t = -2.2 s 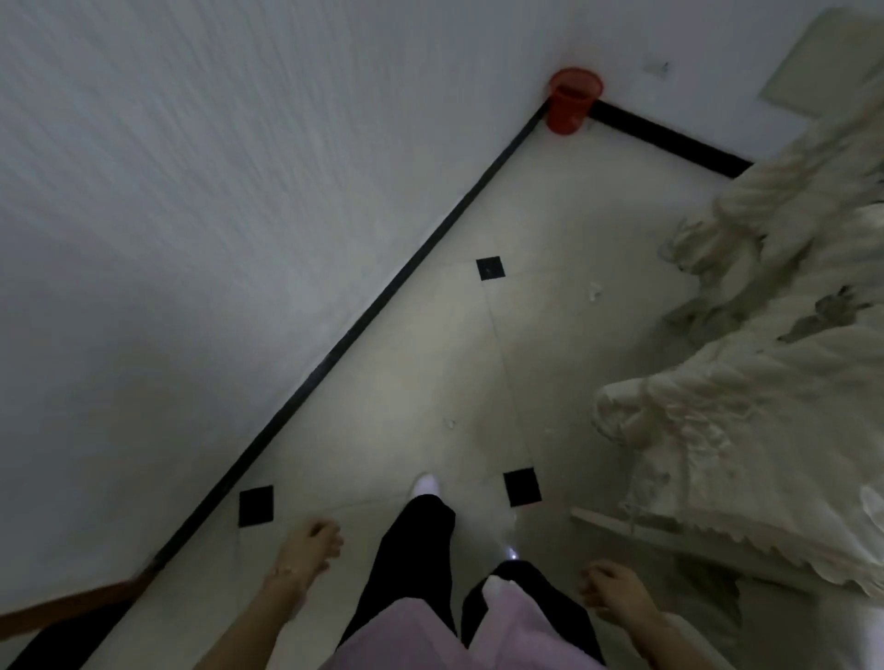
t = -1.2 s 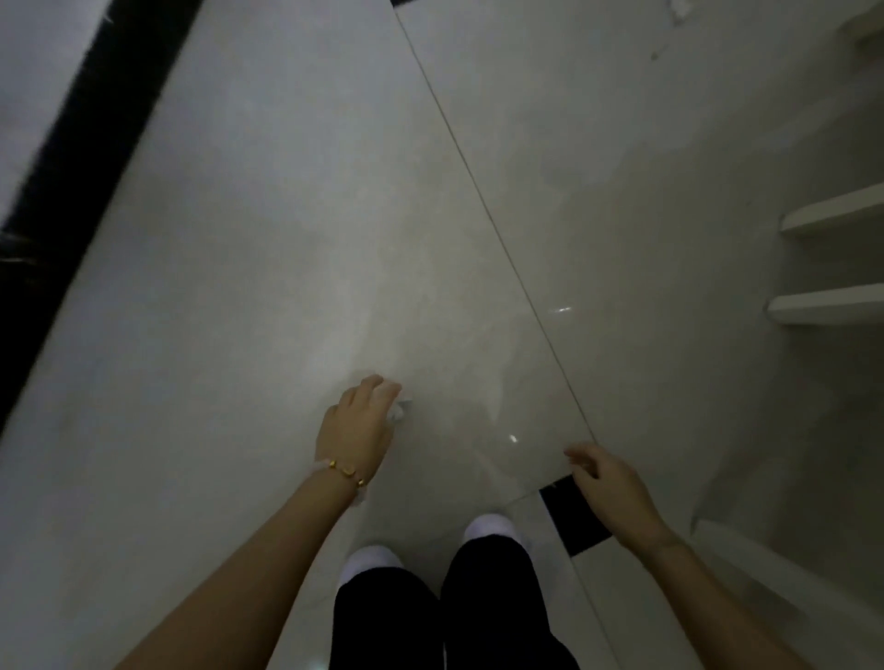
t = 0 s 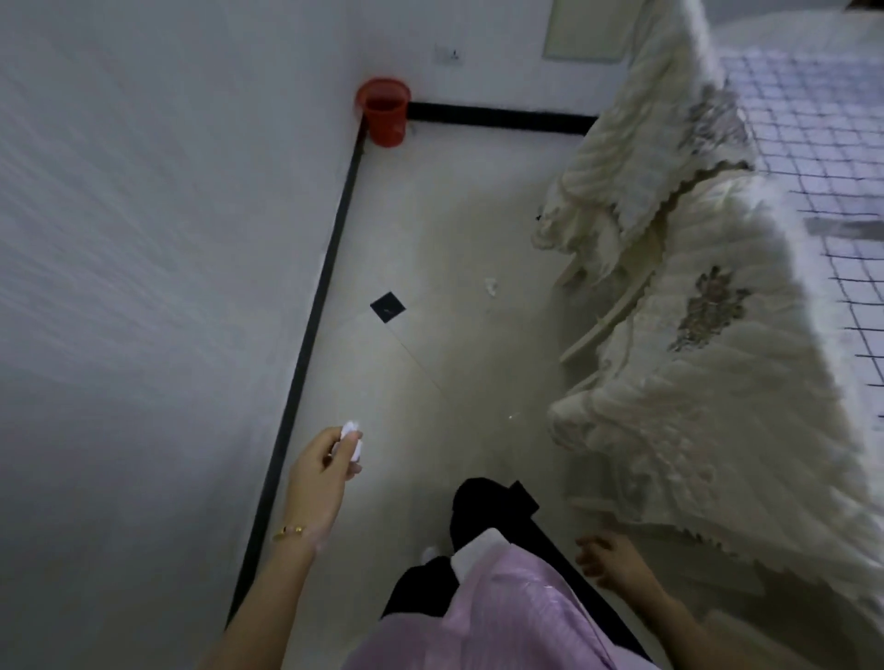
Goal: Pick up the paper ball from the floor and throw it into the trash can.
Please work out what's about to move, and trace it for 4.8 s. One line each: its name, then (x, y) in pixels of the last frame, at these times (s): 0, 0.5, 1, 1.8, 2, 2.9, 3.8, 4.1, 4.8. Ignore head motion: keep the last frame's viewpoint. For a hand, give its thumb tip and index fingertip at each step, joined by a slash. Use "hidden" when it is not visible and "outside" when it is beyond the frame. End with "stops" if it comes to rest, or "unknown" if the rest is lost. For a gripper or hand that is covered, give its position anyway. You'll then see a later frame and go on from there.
crumpled white paper ball: (351, 439) (400, 251) (409, 205) (418, 275) (409, 246) (329, 90) outside outside (366, 37)
crumpled white paper ball: (490, 287) (490, 287) (490, 287) (483, 291) (483, 267) (479, 124) outside outside (385, 35)
left hand: (356, 427)/(359, 451) (403, 241)/(411, 258) (414, 197)/(417, 214) (420, 272)/(422, 279) (411, 243)/(413, 250) (333, 77)/(337, 94) outside outside (364, 38)/(363, 47)
right hand: (592, 553)/(577, 557) (566, 458)/(555, 471) (504, 251)/(494, 247) (483, 288)/(484, 295) (483, 268)/(482, 271) (482, 134)/(477, 128) outside outside (401, 37)/(401, 43)

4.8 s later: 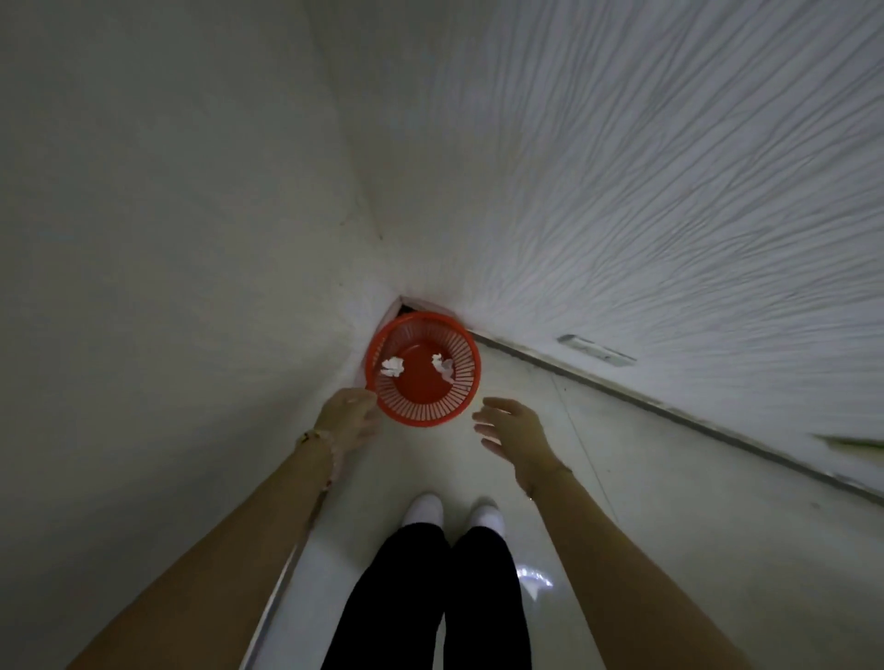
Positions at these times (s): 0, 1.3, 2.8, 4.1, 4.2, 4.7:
crumpled white paper ball: outside outside (639, 668) outside outside outside
left hand: (378, 396)/(376, 393) outside outside outside outside outside
right hand: (481, 414)/(479, 405) outside outside outside outside outside

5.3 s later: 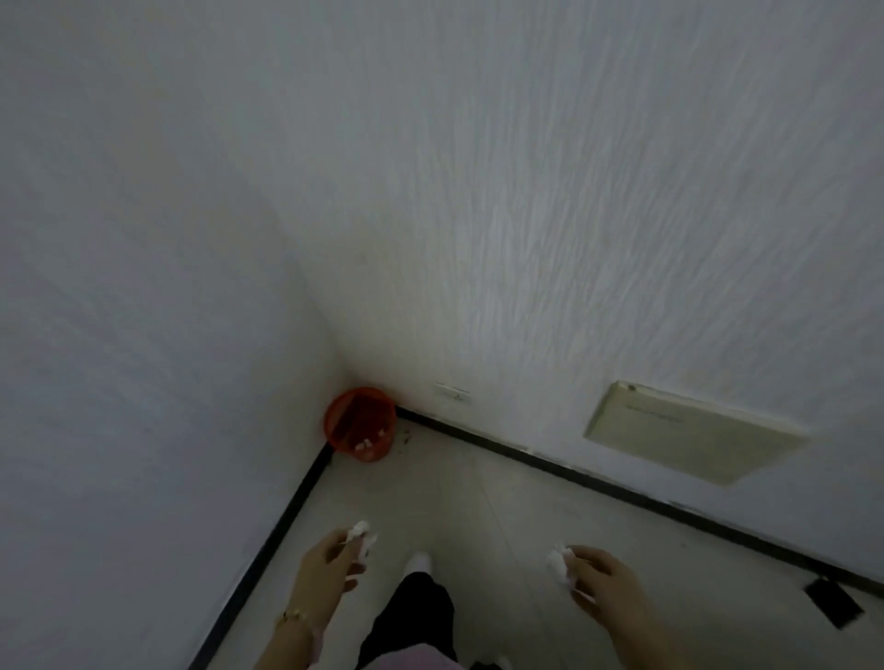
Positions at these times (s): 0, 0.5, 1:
crumpled white paper ball: (559, 564) (411, 445) (358, 388)
crumpled white paper ball: (360, 539) (273, 457) (285, 404)
left hand: (365, 530)/(374, 544) (281, 456)/(286, 463) (291, 409)/(289, 410)
right hand: (558, 560)/(560, 562) (412, 437)/(408, 437) (363, 386)/(360, 385)

